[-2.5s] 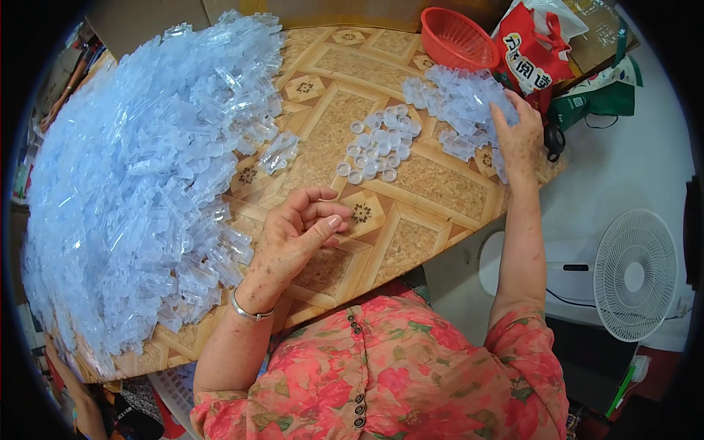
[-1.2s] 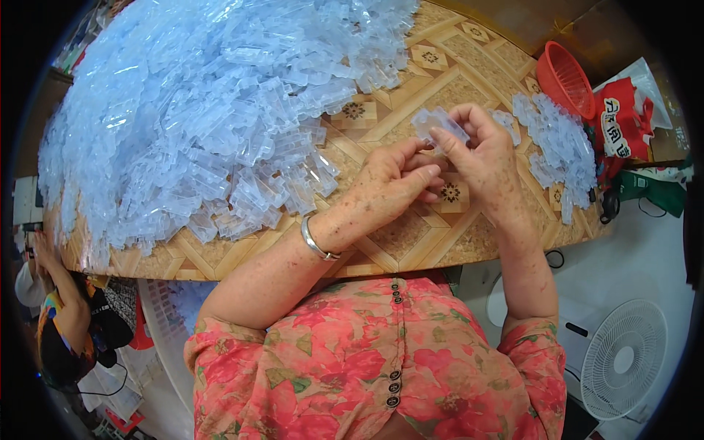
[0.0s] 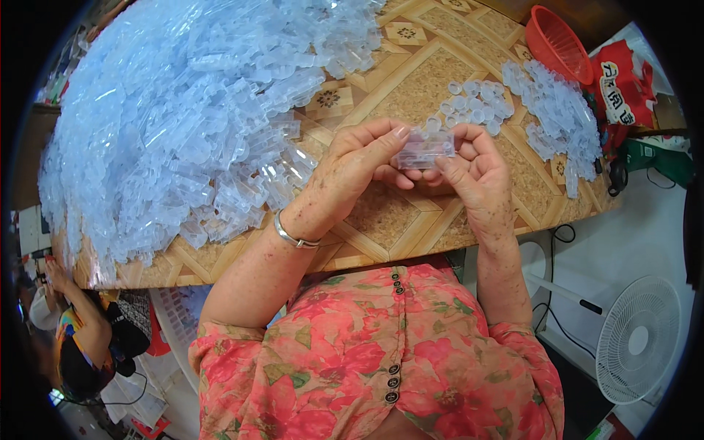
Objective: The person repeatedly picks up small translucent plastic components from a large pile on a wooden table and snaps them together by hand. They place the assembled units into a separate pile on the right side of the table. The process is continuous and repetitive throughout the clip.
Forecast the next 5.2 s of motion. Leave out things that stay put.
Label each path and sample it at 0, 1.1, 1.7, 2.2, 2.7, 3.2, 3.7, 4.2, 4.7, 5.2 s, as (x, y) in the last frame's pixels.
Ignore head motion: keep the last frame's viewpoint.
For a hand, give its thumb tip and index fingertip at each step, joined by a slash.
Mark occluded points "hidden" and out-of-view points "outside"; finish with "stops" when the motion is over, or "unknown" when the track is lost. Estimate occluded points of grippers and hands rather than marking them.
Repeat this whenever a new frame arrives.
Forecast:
clear plastic shell half with round hole: (425, 150) (401, 145) (406, 137) (406, 135) (414, 143) (414, 142) (417, 144) (419, 144) (420, 145) (427, 144)
clear plastic shell half: hidden (543, 128) (489, 151) (484, 176) (471, 181) (458, 176) (459, 165) (430, 148) (429, 148) (435, 148)
left hand: (401, 127)/(419, 138) (387, 125)/(400, 135) (379, 111)/(415, 119) (383, 115)/(413, 117) (395, 118)/(422, 125) (396, 121)/(421, 124) (404, 130)/(425, 124) (410, 137)/(429, 118) (414, 143)/(426, 113) (427, 162)/(427, 113)
right hand: (438, 156)/(445, 129) (558, 131)/(552, 121) (501, 169)/(508, 136) (490, 203)/(497, 166) (484, 209)/(487, 175) (472, 201)/(465, 150) (452, 199)/(463, 133) (416, 184)/(434, 110) stops

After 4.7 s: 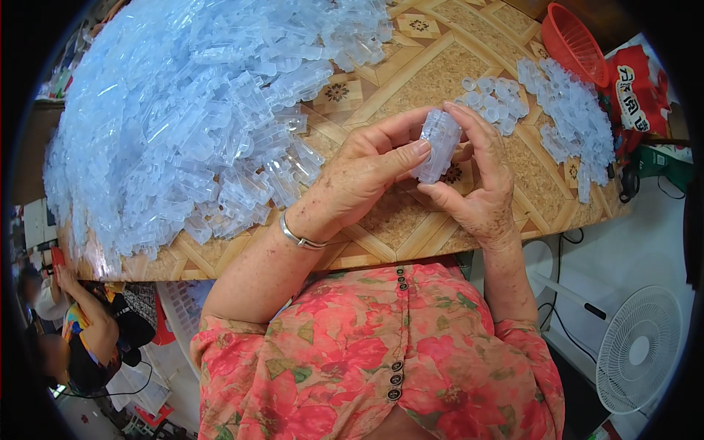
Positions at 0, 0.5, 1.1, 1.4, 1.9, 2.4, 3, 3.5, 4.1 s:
clear plastic shell half with round hole: (435, 145) (443, 144) (443, 164) (436, 170) stops
clear plastic shell half: (443, 148) (449, 148) (446, 170) (438, 175) stops
small round clear cap: hidden hidden hidden hidden (509, 126) (501, 170) (474, 174) (437, 167) hidden
left hand: (428, 143)/(441, 111) (441, 163)/(442, 110) (431, 178)/(439, 148) (425, 180)/(433, 155) (427, 183)/(436, 156) (425, 184)/(431, 150) (424, 182)/(429, 153) (429, 183)/(434, 154) (431, 175)/(424, 152)
right hand: (426, 183)/(450, 111) (424, 180)/(455, 110) (451, 182)/(459, 148) (441, 188)/(451, 159) (508, 141)/(513, 123) (503, 177)/(500, 164) (472, 183)/(477, 163) (443, 178)/(446, 157) (457, 167)/(462, 155)

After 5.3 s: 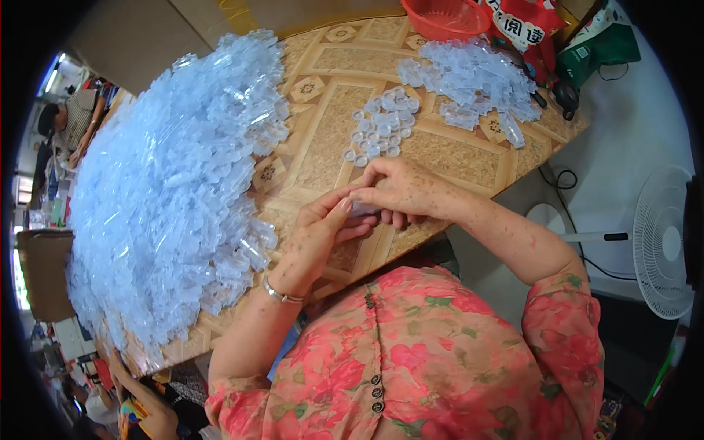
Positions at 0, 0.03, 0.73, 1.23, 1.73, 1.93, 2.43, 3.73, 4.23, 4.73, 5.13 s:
clear plastic shell half: hidden hidden hidden hidden (183, 66) (177, 66) (356, 196) (367, 180) (358, 180) (363, 185) (448, 148)
left hand: (348, 200)/(362, 190) (346, 202)/(361, 192) (266, 378)/(251, 364) (248, 109)/(247, 84) (215, 70)/(220, 59) (216, 71)/(215, 62) (346, 176)/(352, 181) (336, 177)/(371, 166) (330, 173)/(363, 163) (333, 174)/(363, 180) (347, 183)/(373, 186)
right hand: (353, 197)/(367, 196) (354, 194)/(365, 193) (373, 189)/(374, 185) (381, 195)/(379, 186) (381, 210)/(376, 200) (380, 212)/(374, 197) (373, 220)/(373, 166) (366, 204)/(385, 154) (365, 200)/(377, 155) (378, 192)/(380, 162) (449, 168)/(461, 141)

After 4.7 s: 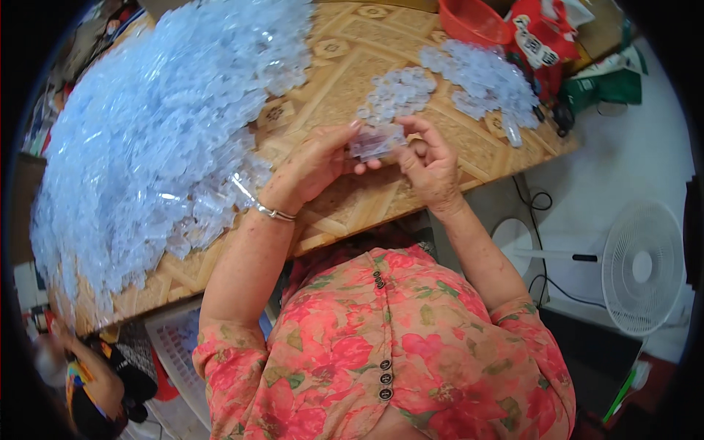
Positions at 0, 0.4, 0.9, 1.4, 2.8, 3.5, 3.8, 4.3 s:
clear plastic shell half: (377, 141) (457, 131) (494, 131) (481, 133) (489, 131) hidden hidden hidden
clear plastic shell half: hidden hidden hidden hidden (380, 138) (421, 186) (449, 163) (491, 127)
left hand: (354, 120)/(378, 136) (367, 131)/(385, 144) (353, 112)/(355, 104) (261, 62)/(271, 50) (383, 147)/(384, 110) (410, 186)/(415, 180) (426, 178)/(429, 164) (281, 91)/(273, 69)
right hand: (390, 151)/(396, 124) (455, 149)/(471, 128) (488, 139)/(508, 126) (476, 143)/(491, 130) (488, 140)/(494, 130) (426, 206)/(442, 161) (448, 174)/(461, 141) (477, 130)/(492, 109)

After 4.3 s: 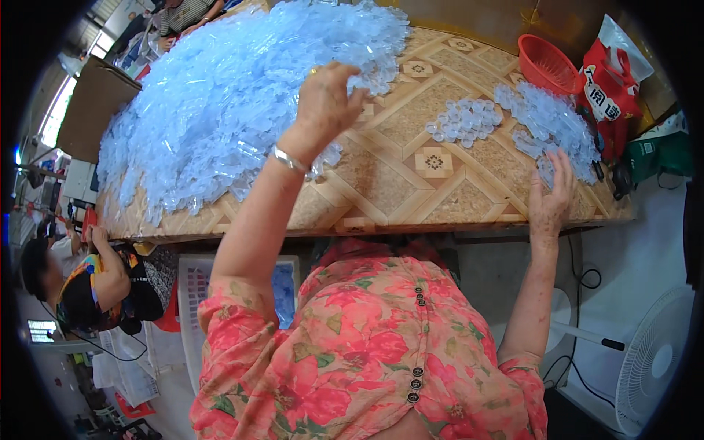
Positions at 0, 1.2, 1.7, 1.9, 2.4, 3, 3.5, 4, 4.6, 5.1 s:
clear plastic shell half with round hole: hidden (403, 71) (462, 175) (459, 176) (455, 176) (455, 176) (449, 178) (460, 172) (448, 163) (441, 163)
clear plastic shell half: hidden hidden hidden hidden hidden hidden (548, 174) (563, 177) (485, 175) (489, 182)
left hand: (365, 92)/(362, 72) (408, 92)/(406, 61) (467, 207)/(471, 142) (458, 210)/(465, 146) (442, 178)/(450, 161) (438, 176)/(449, 164) (429, 165)/(449, 166) (431, 153)/(458, 158) (436, 169)/(448, 146) (433, 173)/(440, 144)
right hand: (533, 170)/(549, 151) (507, 176)/(518, 158) (471, 180)/(453, 167) (460, 184)/(460, 160) (463, 193)/(472, 163) (463, 192)/(473, 168) (532, 174)/(545, 163) (556, 172)/(563, 169) (481, 207)/(483, 181) (475, 195)/(496, 156)

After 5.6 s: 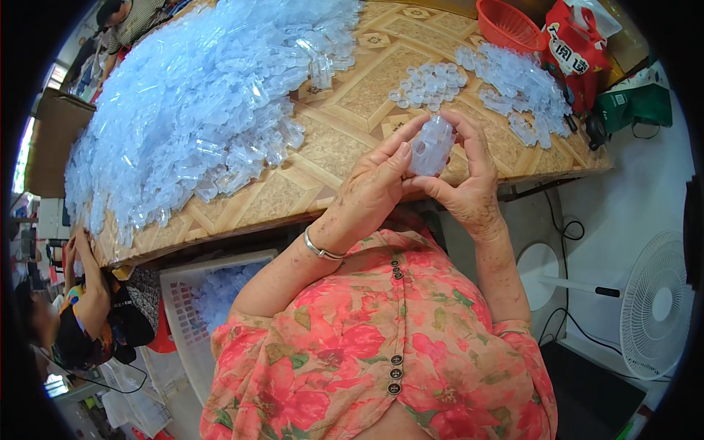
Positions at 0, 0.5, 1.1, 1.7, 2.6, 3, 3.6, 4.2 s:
clear plastic shell half with round hole: (429, 146) (431, 151) (429, 150) (439, 154) (401, 148) stops
clear plastic shell half: (438, 147) (438, 152) (435, 153) (444, 158) (403, 152) stops
small round clear cap: hidden hidden hidden hidden hidden (437, 108) (448, 143) (397, 147)
left hand: (415, 149)/(425, 119) (419, 152)/(429, 116) (428, 179)/(429, 118) (432, 175)/(440, 127) (389, 158)/(394, 140) (392, 162)/(391, 133) (388, 161)/(386, 135) (391, 162)/(392, 139)
right hand: (414, 182)/(444, 110) (412, 189)/(443, 119) (405, 184)/(447, 120) (419, 174)/(457, 127) (412, 160)/(411, 138) (438, 118)/(440, 106) (456, 137)/(456, 128) (403, 153)/(401, 139)

